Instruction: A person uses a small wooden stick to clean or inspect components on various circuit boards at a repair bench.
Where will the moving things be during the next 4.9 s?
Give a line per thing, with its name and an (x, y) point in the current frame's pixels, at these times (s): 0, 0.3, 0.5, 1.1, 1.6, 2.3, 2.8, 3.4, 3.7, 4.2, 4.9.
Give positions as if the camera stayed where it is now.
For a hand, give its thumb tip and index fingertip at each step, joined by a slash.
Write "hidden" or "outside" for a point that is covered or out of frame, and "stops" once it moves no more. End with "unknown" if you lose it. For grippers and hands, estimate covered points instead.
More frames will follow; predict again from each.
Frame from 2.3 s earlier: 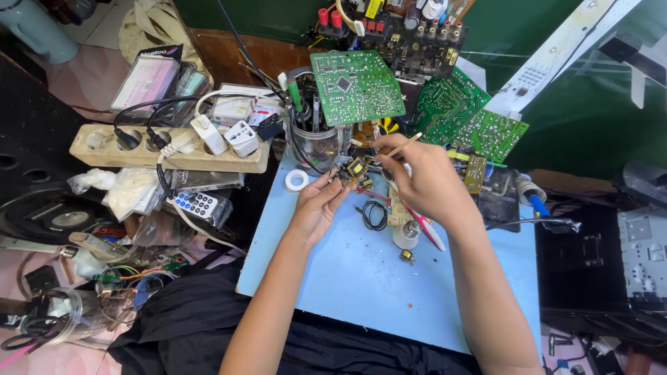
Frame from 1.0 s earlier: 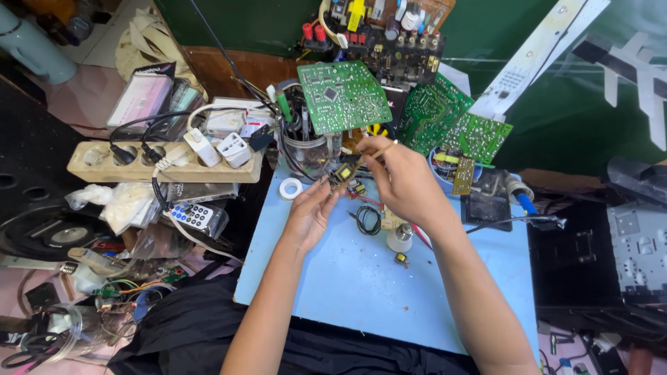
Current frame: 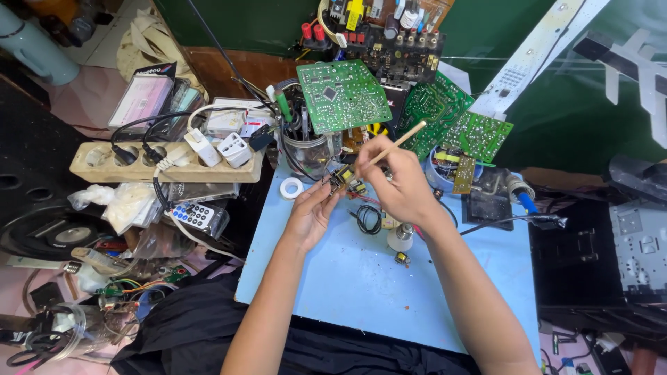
small wooden-handled brush: (390, 149) (385, 155) (378, 150) (385, 146) (382, 155) (370, 167) (372, 166) (377, 161) (371, 164) (366, 166) (392, 150)
right hand: (367, 162)/(355, 163) (363, 165)/(353, 164) (357, 169)/(348, 162) (360, 164)/(352, 158) (359, 168)/(349, 164) (356, 173)/(344, 173) (356, 176)/(344, 175) (360, 172)/(348, 173) (357, 171)/(346, 172) (356, 171)/(346, 172) (371, 158)/(362, 160)

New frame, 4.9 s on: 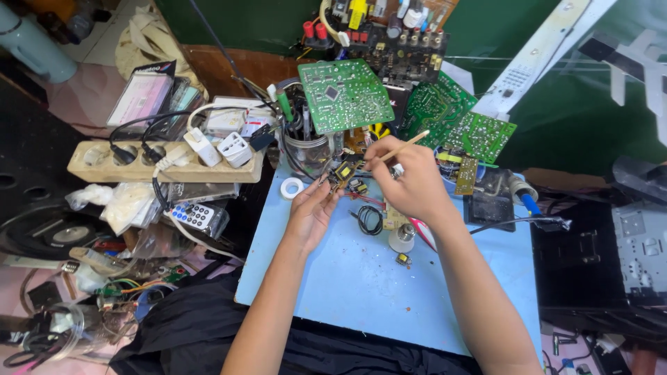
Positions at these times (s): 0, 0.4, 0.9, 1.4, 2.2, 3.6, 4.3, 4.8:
small wooden-handled brush: (395, 151) (383, 154) (380, 152) (393, 150) (377, 158) (372, 181) (385, 172) (374, 177)
right hand: (374, 160)/(364, 161) (360, 170)/(348, 165) (363, 163)/(357, 157) (367, 161)/(361, 159) (357, 166)/(351, 163) (363, 180)/(350, 176) (366, 178)/(349, 173) (360, 179)/(347, 173)

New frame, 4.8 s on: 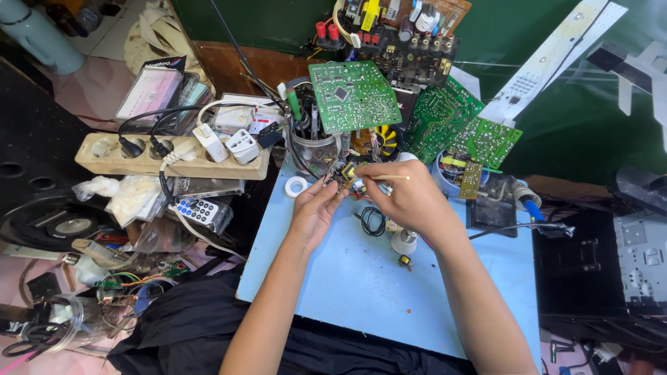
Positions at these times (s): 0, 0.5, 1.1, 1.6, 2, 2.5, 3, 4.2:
small wooden-handled brush: (381, 177) (404, 160) (408, 156) (410, 157) (408, 144) (406, 147) (376, 163) (378, 171)
small circuit board with yellow transformer: (345, 172) (346, 172) (344, 172) (354, 180) (355, 181) (356, 180) (355, 188) (373, 213)
left hand: (335, 185)/(335, 173) (329, 184)/(333, 173) (333, 188)/(334, 171) (357, 206)/(343, 175) (358, 206)/(345, 173) (357, 203)/(346, 171) (362, 204)/(352, 174) (371, 228)/(376, 196)
right hand: (368, 179)/(354, 172) (381, 165)/(366, 159) (387, 163)/(372, 154) (389, 170)/(382, 163) (386, 160)/(386, 142) (385, 166)/(384, 152) (365, 181)/(365, 174) (369, 182)/(369, 180)

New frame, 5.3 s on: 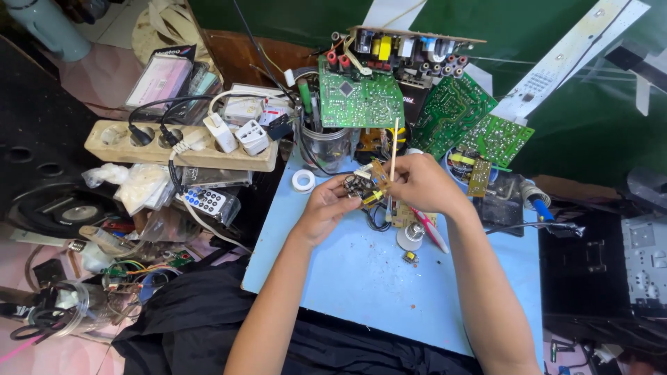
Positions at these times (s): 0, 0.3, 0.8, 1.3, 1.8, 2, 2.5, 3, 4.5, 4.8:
small wooden-handled brush: (393, 167) (395, 173) (416, 136) (493, 74) (463, 56) (466, 44) (472, 26) (458, 43) (536, 154) (479, 158)
small circuit board with yellow transformer: (367, 185) (359, 172) (364, 177) (364, 181) stops
large brown circuit board with red terminals: (406, 54) (406, 54) (406, 54) (406, 54) (407, 45) (410, 27) (416, 13) (413, 15) (407, 27) (407, 27)
left hand: (360, 203)/(360, 177) (353, 189)/(349, 169) (362, 195)/(357, 174) (358, 198)/(356, 178) (355, 198)/(355, 177) (355, 198)/(355, 177) (355, 197)/(357, 178) (355, 198)/(356, 178) (358, 197)/(357, 177) (351, 184)/(358, 178)
right hand: (386, 187)/(383, 182) (380, 189)/(381, 196) (400, 151)/(402, 168) (487, 76)/(479, 63) (441, 69)/(477, 29) (447, 53)/(475, 18) (456, 27)/(487, 2) (453, 39)/outside (495, 120)/(439, 122) (477, 126)/(434, 132)

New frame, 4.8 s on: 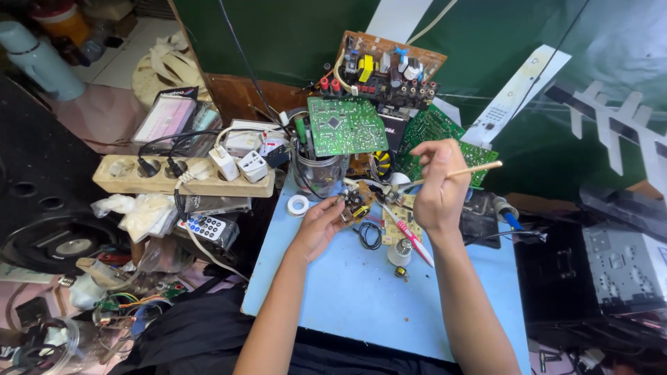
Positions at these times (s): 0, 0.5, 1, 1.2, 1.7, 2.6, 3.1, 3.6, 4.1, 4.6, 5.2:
small wooden-handled brush: (452, 174) (403, 177) (377, 170) (372, 170) (359, 176) (372, 163) (371, 168) (369, 167) (369, 165) (362, 168) (378, 154)
small circuit board with yellow transformer: (355, 202) (358, 204) (359, 220) (364, 226) (364, 237) (360, 242) (355, 243) (368, 237) (369, 232) (368, 229) (368, 219)
left hand: (344, 204)/(349, 198) (339, 194)/(351, 200) (345, 208)/(351, 211) (351, 213)/(354, 212) (364, 211)/(366, 224) (359, 215)/(362, 201) (355, 218)/(361, 219) (360, 218)/(364, 213) (359, 217)/(363, 205) (361, 215)/(365, 207) (356, 211)/(358, 200)
right hand: (449, 147)/(414, 154) (381, 179)/(378, 177) (373, 176)/(362, 169) (374, 181)/(360, 175) (362, 186)/(350, 177) (367, 186)/(359, 175) (365, 178)/(359, 178) (373, 176)/(362, 174) (370, 177)/(361, 174) (370, 175)/(361, 168) (387, 165)/(374, 164)

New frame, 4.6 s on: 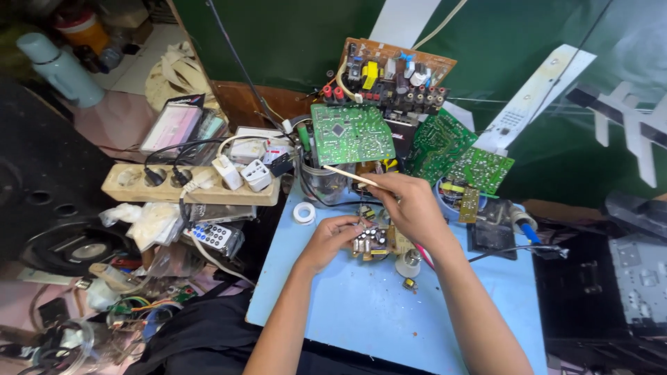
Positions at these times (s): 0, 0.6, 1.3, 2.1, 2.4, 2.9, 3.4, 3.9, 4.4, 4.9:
small wooden-handled brush: (363, 180) (379, 165) (389, 178) (389, 175) (388, 179) (389, 179) (380, 181) (376, 182) (364, 212) (364, 202)
small circuit board with yellow transformer: (371, 241) (371, 230) (373, 238) (372, 234) (372, 233) (370, 229) stops
left hand: (364, 227)/(368, 218) (359, 222)/(362, 211) (361, 227)/(364, 221) (359, 224)/(362, 212) stops
right hand: (371, 187)/(361, 180) (388, 177)/(375, 176) (379, 195)/(374, 189) (382, 193)/(376, 186) (382, 196)/(376, 191) (386, 197)/(380, 194) (374, 195)/(369, 192) (388, 193)/(377, 197) (377, 228)/(380, 228) (379, 218)/(384, 218)

